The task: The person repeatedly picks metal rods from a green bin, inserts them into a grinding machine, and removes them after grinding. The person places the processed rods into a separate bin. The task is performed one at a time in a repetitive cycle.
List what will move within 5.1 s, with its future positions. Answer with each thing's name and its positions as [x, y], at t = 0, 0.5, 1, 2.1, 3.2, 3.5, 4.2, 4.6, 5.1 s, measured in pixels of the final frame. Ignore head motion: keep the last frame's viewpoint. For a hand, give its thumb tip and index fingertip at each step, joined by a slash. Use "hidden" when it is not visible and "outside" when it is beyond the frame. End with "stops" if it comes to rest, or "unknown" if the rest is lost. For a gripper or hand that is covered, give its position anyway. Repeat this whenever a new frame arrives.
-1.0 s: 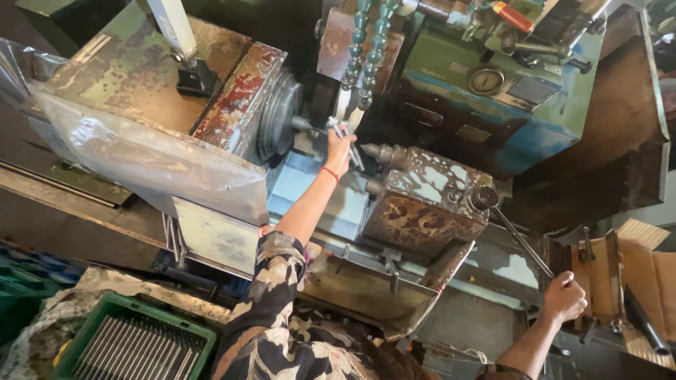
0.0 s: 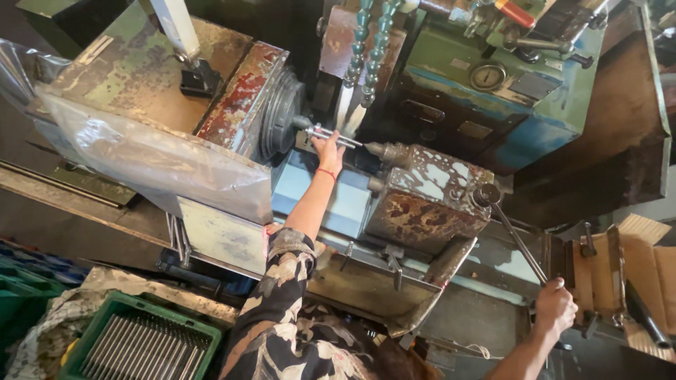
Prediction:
steel rod: [336, 140] [348, 136] [288, 232] outside outside hidden hidden hidden hidden
steel rod with clamp attached: [338, 136] [329, 142] [317, 150] hidden hidden hidden hidden hidden hidden
small metal ring clamp: [316, 132] [325, 111] [286, 228] outside [149, 349] [202, 366] outside outside outside
small metal clamp key: hidden hidden hidden outside [175, 356] [223, 372] outside outside outside
left hand: [339, 124]/[319, 117] [349, 113]/[340, 111] [302, 237]/[296, 237] outside outside/[162, 366] outside outside outside outside
right hand: [562, 272]/[556, 286] [511, 341]/[492, 342] [406, 330]/[396, 330] [148, 379]/outside [174, 359]/[180, 349] [220, 377]/[228, 366] outside outside outside

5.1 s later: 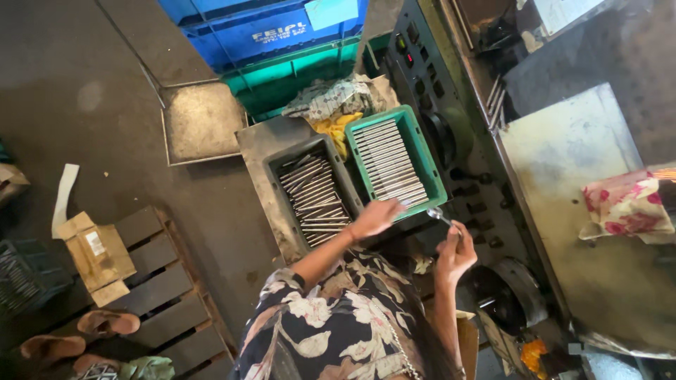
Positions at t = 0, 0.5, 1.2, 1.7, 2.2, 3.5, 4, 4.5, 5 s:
steel rod: [373, 224] [442, 223] [437, 245] [446, 250] [463, 264] [425, 266] [549, 247] [675, 228] outside
small metal ring clamp: [435, 213] [450, 219] [467, 218] [474, 233] [481, 252] [458, 258] [571, 242] outside outside
small metal clamp key: [450, 225] [467, 234] [486, 236] [487, 259] [491, 285] [472, 274] hidden hidden hidden
left hand: [404, 206]/[406, 210] [461, 232]/[464, 218] [484, 232]/[477, 230] [493, 253]/[486, 244] [500, 273]/[495, 264] [472, 251]/[464, 251] [427, 213]/[432, 200] outside outside
right hand: [453, 228]/[454, 223] [478, 240]/[469, 235] [493, 240]/[492, 233] [487, 259]/[495, 254] [490, 285]/[492, 274] [462, 275]/[473, 293] [553, 290]/[558, 309] outside outside

